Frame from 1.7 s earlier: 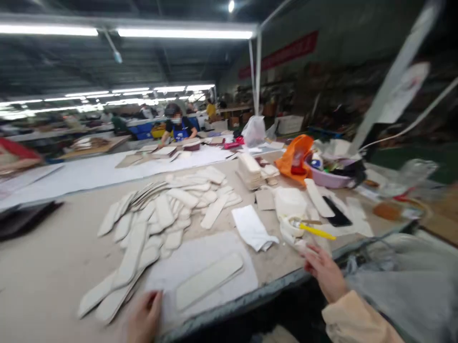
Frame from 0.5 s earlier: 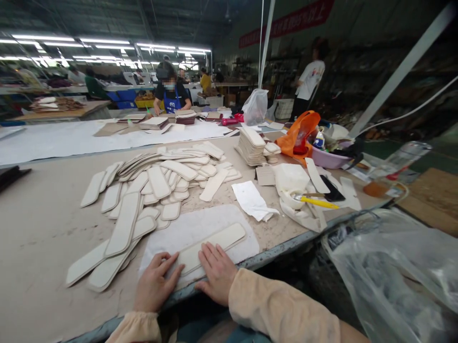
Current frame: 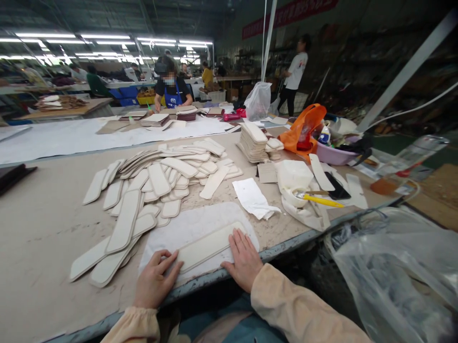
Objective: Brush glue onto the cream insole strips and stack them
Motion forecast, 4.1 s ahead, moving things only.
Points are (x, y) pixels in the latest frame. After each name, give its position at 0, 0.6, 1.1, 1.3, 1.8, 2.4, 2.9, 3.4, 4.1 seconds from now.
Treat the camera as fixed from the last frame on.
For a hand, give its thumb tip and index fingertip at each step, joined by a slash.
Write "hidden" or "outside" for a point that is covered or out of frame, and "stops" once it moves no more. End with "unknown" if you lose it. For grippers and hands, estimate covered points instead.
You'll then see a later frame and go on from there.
cream insole strip: (209, 246) (209, 246) (209, 246) (209, 246) (209, 246) (209, 246) (209, 245) (206, 249) (230, 244)
left hand: (180, 263)/(179, 252) (178, 264)/(177, 251) (179, 264)/(177, 251) (179, 264)/(178, 251) (179, 264)/(177, 252) (180, 263)/(178, 252) (177, 264)/(177, 253) (174, 264)/(176, 252) (219, 262)/(228, 257)
right hand: (224, 262)/(230, 236) (227, 258)/(231, 235) (226, 258)/(233, 233) (226, 258)/(230, 233) (224, 259)/(228, 233) (216, 262)/(221, 234) (235, 232)/(238, 214) (235, 226)/(235, 207) (228, 189)/(229, 175)

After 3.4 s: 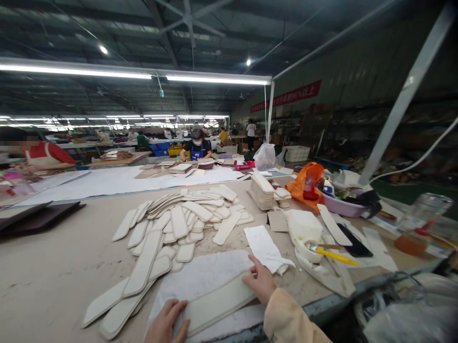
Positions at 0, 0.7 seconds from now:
cream insole strip: (218, 303) (243, 292)
left hand: (184, 320)/(188, 304) (233, 317)/(241, 314)
right hand: (248, 278)/(248, 256) (242, 236)/(242, 224)

